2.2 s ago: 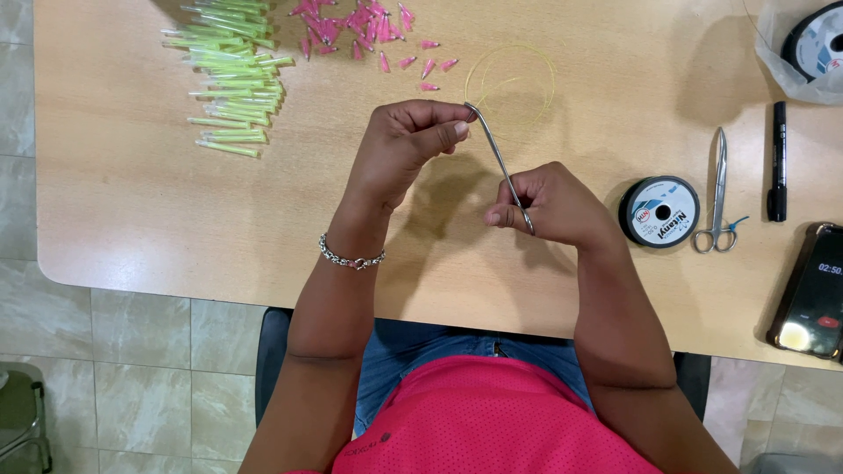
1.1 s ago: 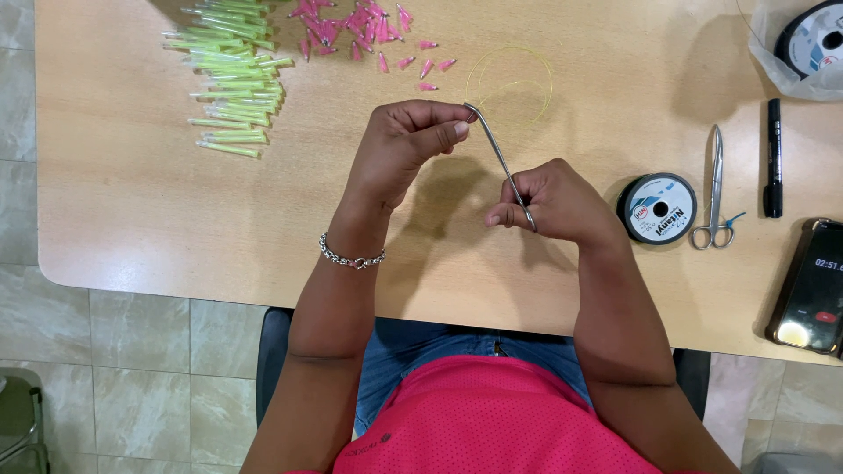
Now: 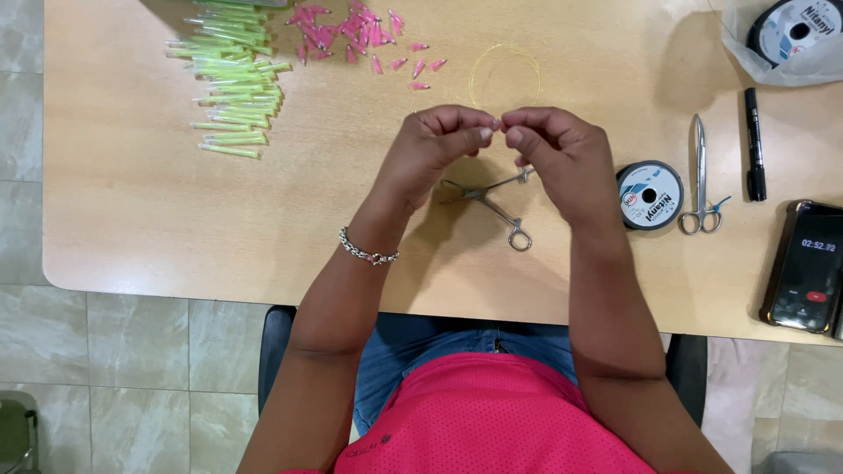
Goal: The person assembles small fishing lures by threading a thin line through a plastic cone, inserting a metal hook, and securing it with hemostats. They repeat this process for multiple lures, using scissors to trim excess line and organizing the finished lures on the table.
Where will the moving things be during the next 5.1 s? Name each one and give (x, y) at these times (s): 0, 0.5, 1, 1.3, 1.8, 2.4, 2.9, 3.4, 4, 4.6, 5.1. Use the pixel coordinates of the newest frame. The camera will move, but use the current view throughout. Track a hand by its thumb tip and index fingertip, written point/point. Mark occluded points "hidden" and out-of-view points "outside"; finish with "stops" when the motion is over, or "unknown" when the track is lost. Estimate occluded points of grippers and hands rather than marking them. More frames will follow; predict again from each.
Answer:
thin yellow line with metal tip: (506, 82) (523, 84) (528, 92) (556, 134) (502, 119) (499, 125) (496, 130) (443, 89) (499, 131) (501, 124) (491, 125)
left hand: (491, 136)/(492, 122) (510, 147)/(513, 135) (500, 146)/(504, 138) (505, 158)/(525, 140) (494, 142)/(503, 106) (491, 153)/(503, 116) (485, 157)/(503, 126) (456, 112)/(458, 68) (489, 155)/(504, 139) (495, 144)/(508, 116) (496, 143)/(502, 119)
right hand: (507, 132)/(508, 125) (517, 119)/(515, 133) (531, 117)/(537, 112) (536, 118)/(515, 112) (511, 142)/(507, 146) (509, 149)/(510, 153) (508, 148)/(508, 155) (495, 166)/(490, 175) (509, 151)/(503, 160) (517, 134)/(509, 143) (514, 148)/(516, 146)

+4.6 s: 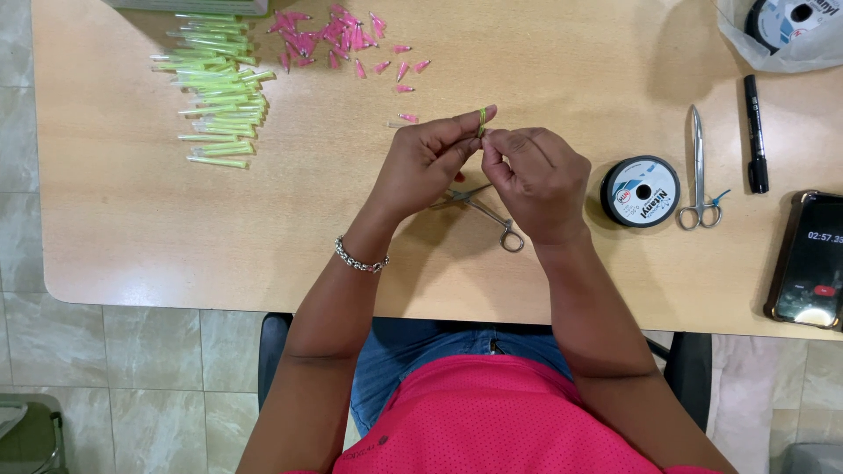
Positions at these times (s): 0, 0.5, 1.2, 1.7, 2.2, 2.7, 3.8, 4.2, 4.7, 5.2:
thin yellow line with metal tip: (482, 122) (472, 124) (476, 170) (494, 144) (491, 145) hidden (473, 145) (497, 126) (502, 129) (498, 135)
small clear plastic tube: (396, 125) (396, 125) (396, 125) (396, 125) (396, 125) (396, 125) (421, 128) (429, 128) (463, 120) (470, 130)
left hand: (479, 143)/(490, 113) (479, 142)/(484, 117) (468, 182)/(478, 142) (489, 150)/(490, 138) (484, 154)/(481, 148) (476, 152)/(471, 151) (478, 146)/(475, 142) (426, 119)/(423, 105) (457, 121)/(457, 118) (472, 131)/(475, 129)
right hand: (498, 133)/(490, 142) (496, 146)/(497, 145) (477, 165)/(476, 163) (501, 137)/(504, 137) (498, 140)/(503, 139) (452, 176)/(464, 129) (479, 143)/(476, 141) (503, 128)/(502, 125) stops

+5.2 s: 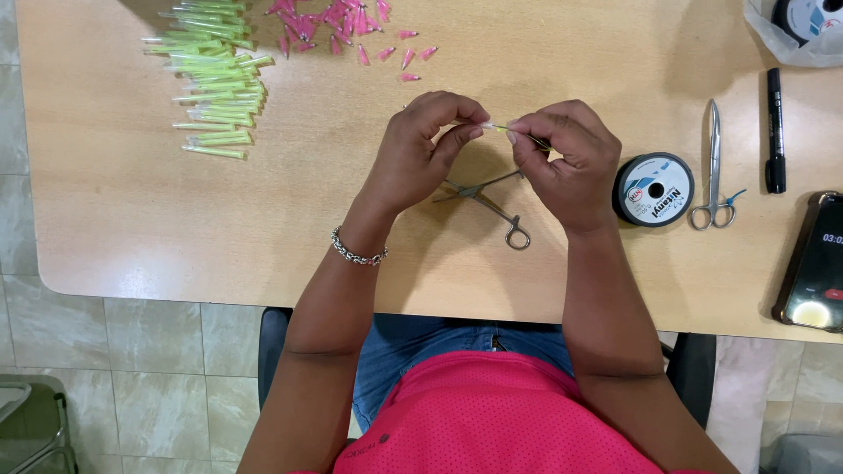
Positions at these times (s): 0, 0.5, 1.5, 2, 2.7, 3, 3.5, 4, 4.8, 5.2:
thin yellow line with metal tip: (507, 129) (499, 132) (492, 134) (498, 141) (499, 132) (510, 140) (499, 129) (495, 153) (491, 124) (499, 114)
small clear plastic tube: (479, 125) (475, 129) (472, 131) (476, 131) (481, 132) (492, 140) hidden hidden (481, 134) (481, 128)
left hand: (481, 124)/(484, 122) (484, 132)/(490, 129) (486, 132)/(489, 127) (485, 133)/(492, 138) (490, 136)/(502, 124) (496, 146)/(497, 138) (488, 135)/(484, 139) (498, 163)/(494, 155) (482, 127)/(482, 134) (483, 133)/(484, 127)
right hand: (516, 124)/(516, 123) (510, 128)/(510, 129) (504, 132)/(504, 129) (495, 141)/(499, 128) (504, 134)/(512, 115) (498, 155)/(512, 115) (503, 156)/(522, 103) (494, 154)/(495, 142) (510, 148)/(505, 141) (525, 148)/(508, 138)

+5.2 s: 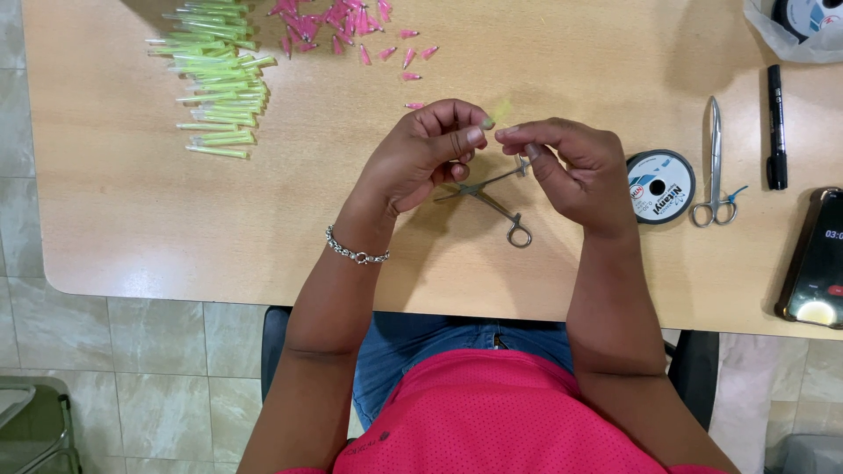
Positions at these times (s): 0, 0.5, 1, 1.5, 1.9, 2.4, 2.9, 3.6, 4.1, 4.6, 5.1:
thin yellow line with metal tip: (501, 113) (508, 116) (507, 125) (507, 121) (509, 121) (508, 132) (497, 146) (501, 152) (496, 153) (497, 154) (490, 152)
small clear plastic tube: (483, 126) (492, 124) (494, 129) (492, 124) (494, 125) (497, 136) hidden hidden hidden hidden hidden
left hand: (485, 132)/(486, 126) (488, 134)/(494, 120) (493, 138)/(495, 122) (490, 133)/(494, 118) (490, 135)/(495, 119) (498, 143)/(504, 132) (491, 153)/(492, 153) (496, 157)/(496, 156) (493, 161)/(493, 159) (491, 161)/(491, 157) (500, 143)/(495, 153)
right hand: (527, 146)/(510, 136) (527, 127)/(528, 116) (513, 132)/(524, 123) (514, 121)/(515, 124) (524, 119)/(519, 132) (504, 130)/(513, 138) (483, 165)/(516, 134) (494, 155)/(503, 143) (493, 160)/(505, 147) (492, 154)/(503, 143) (498, 141)/(505, 144)

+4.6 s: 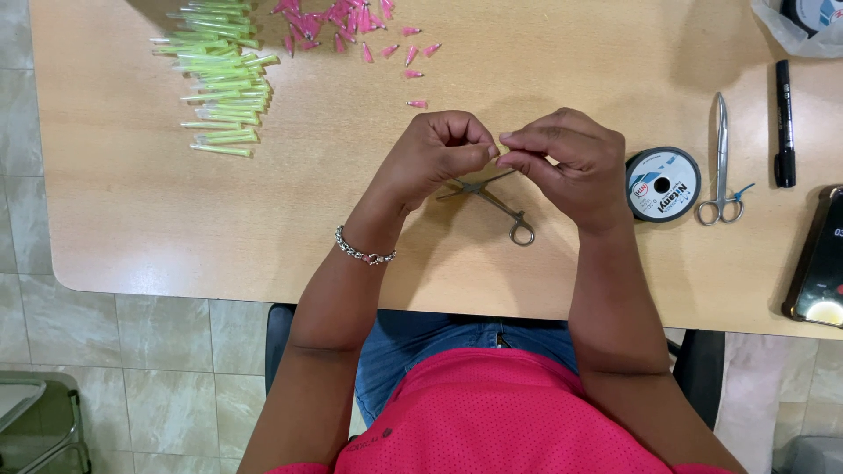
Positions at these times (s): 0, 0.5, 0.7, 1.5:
thin yellow line with metal tip: (499, 151) (492, 149) (490, 149) (502, 119)
small clear plastic tube: hidden hidden (487, 149) (499, 121)
left hand: (494, 158)/(493, 155) (502, 141)/(497, 151) (492, 122)/(495, 124) (490, 136)/(503, 126)
right hand: (495, 151)/(506, 141) (501, 138)/(508, 141) (495, 146)/(505, 141) (516, 112)/(517, 109)

